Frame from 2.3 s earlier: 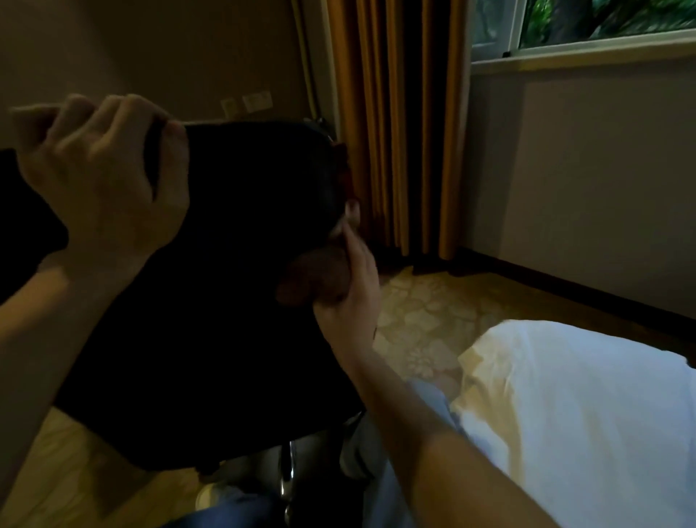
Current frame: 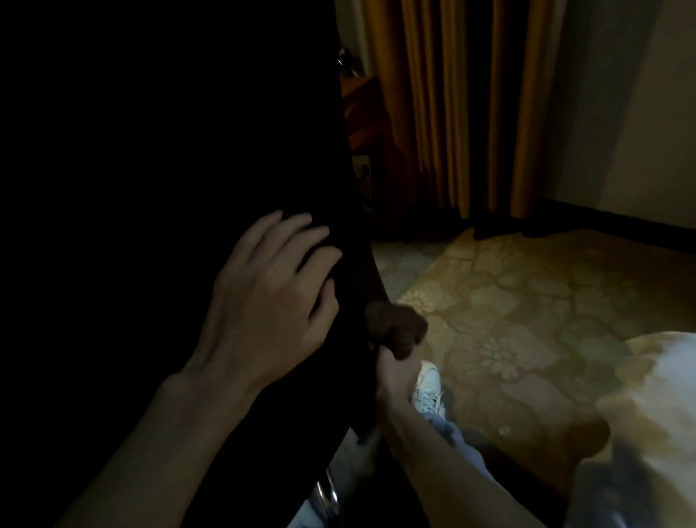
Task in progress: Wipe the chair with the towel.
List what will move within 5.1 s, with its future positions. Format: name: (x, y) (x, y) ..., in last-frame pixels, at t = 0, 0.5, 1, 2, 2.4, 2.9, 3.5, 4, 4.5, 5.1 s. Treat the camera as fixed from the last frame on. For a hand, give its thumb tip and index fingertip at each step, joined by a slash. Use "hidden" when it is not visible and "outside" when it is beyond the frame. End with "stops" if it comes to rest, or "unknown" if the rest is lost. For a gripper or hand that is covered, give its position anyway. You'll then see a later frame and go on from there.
black office chair: (163, 240) hidden hidden (47, 450) (127, 394) (140, 375) (131, 391) (122, 389) outside outside
brown towel: (394, 327) hidden hidden (299, 255) (369, 458) (369, 442) (259, 332) (277, 382) (290, 83) hidden

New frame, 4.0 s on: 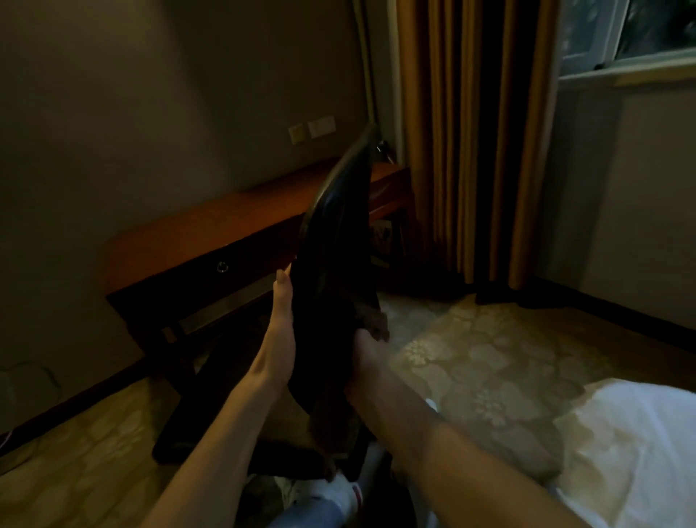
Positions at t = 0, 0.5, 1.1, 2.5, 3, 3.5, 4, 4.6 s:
black office chair: (324, 305) (300, 332) (271, 389) (183, 401) (196, 415) (163, 408) (163, 398) (103, 343)
brown towel: (346, 348) (409, 210) (253, 185) (331, 246) (313, 295) (265, 304) (254, 312) (183, 360)
left hand: (287, 271)/(325, 256) (226, 258)/(273, 247) (216, 259)/(263, 252) (140, 287)/(103, 238) outside outside outside outside
right hand: (347, 336)/(346, 328) (368, 220)/(408, 216) (246, 257)/(246, 212) (345, 236)/(346, 211) (329, 290)/(326, 263) (279, 302)/(274, 282) (260, 303)/(264, 283) (173, 368)/(178, 369)

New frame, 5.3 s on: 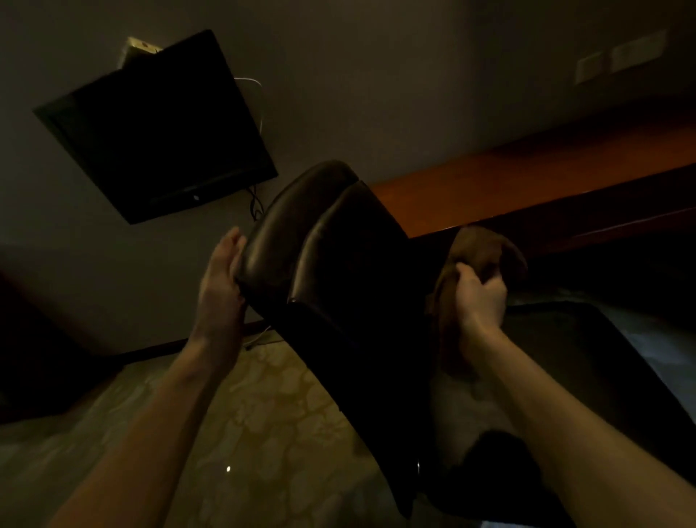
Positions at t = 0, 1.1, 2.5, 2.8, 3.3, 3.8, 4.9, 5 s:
black office chair: (370, 327) (353, 360) (337, 321) (334, 320) (407, 401) (540, 526) outside outside
brown towel: (465, 267) (335, 238) (376, 233) (329, 181) (347, 278) hidden outside outside
left hand: (232, 233)/(254, 223) (249, 263)/(257, 233) (282, 215)/(289, 202) (279, 215)/(288, 207) (271, 218)/(261, 189) (367, 221)/(378, 251) outside outside
right hand: (459, 264)/(471, 263) (338, 267)/(331, 257) (373, 220)/(368, 225) (324, 188)/(318, 186) (367, 282)/(344, 291) unknown

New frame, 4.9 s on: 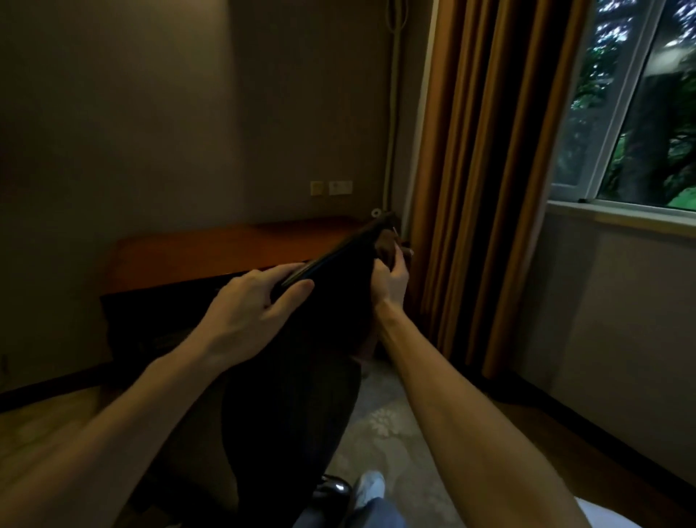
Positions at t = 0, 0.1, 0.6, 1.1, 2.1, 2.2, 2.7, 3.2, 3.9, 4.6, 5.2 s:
black office chair: (299, 386) (300, 369) (305, 356) (264, 379) (294, 358) (301, 361) (245, 377) (251, 378) (261, 367) (290, 376) (295, 394)
brown towel: (386, 250) (387, 243) (388, 217) (320, 318) (375, 261) (379, 272) (357, 285) (372, 311) (395, 264) (289, 434) (287, 484)
left hand: (307, 283)/(308, 260) (309, 279)/(311, 258) (309, 278)/(311, 256) (250, 284)/(262, 268) (336, 249)/(325, 225) (369, 247)/(341, 229) (136, 297)/(155, 271) (162, 298)/(171, 266) (187, 298)/(197, 267) (284, 285)/(282, 253) (329, 290)/(328, 245)
right hand: (375, 259)/(391, 246) (377, 258)/(388, 242) (385, 225)/(389, 210) (292, 330)/(322, 290) (369, 266)/(383, 254) (364, 272)/(376, 260) (337, 298)/(363, 273) (339, 323)/(362, 305) (375, 273)/(395, 263) (255, 460)/(275, 430) unknown

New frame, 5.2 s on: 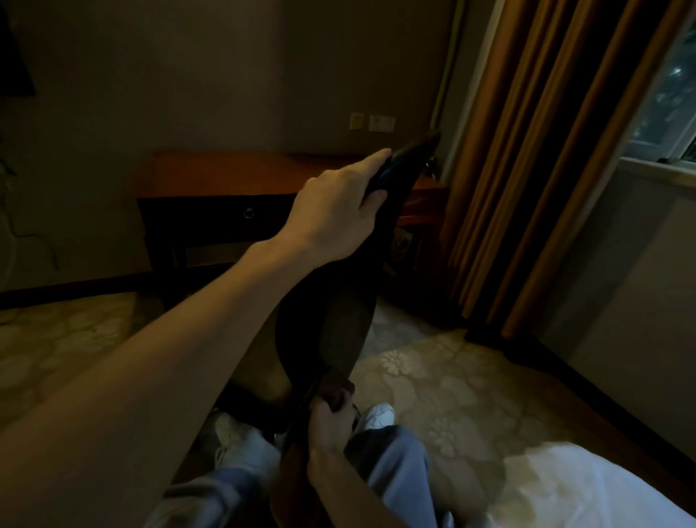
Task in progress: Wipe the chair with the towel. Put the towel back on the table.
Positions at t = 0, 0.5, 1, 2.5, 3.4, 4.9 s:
black office chair: (332, 294) (313, 287) (257, 270) (232, 251) (248, 200) (232, 166)
brown towel: (309, 386) (304, 425) (255, 436) (227, 346) (274, 314) (65, 144)
left hand: (382, 187)/(387, 137) (271, 194)/(288, 152) (49, 182)/outside (203, 170)/(163, 115) (198, 197)/(201, 173) (48, 118)/(66, 117)

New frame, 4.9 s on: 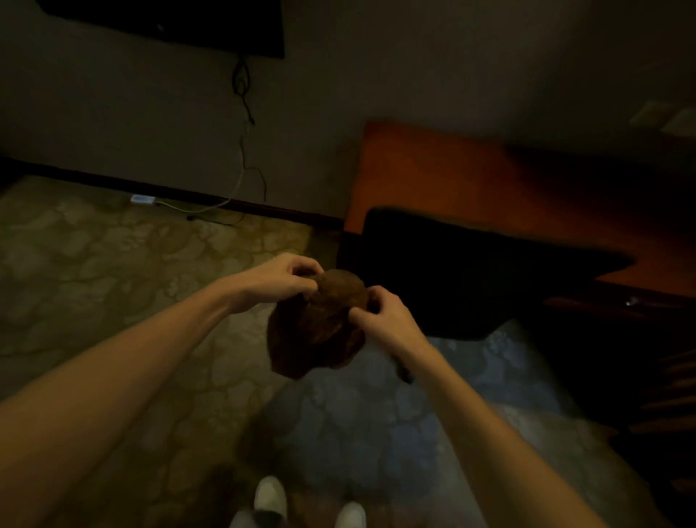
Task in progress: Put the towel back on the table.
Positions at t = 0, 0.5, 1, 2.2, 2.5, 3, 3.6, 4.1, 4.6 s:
brown towel: (318, 324) (170, 181) (155, 100) (320, 85) (329, 104) (361, 122) (391, 142) (392, 138) (386, 141)
left hand: (311, 293)/(325, 293) (154, 131)/(179, 117) (125, 63)/(124, 55) (306, 47)/(317, 45) (333, 57)/(337, 62) (378, 91)/(383, 93) (400, 133)/(410, 133) (379, 116)/(381, 124) (392, 123)/(411, 124)
right hand: (350, 314)/(353, 296) (182, 156)/(198, 148) (164, 75)/(190, 72) (349, 106)/(354, 105) (348, 132)/(357, 135) (366, 142)/(375, 146) (393, 147)/(406, 151) (370, 147)/(379, 152) (396, 153)/(406, 159)

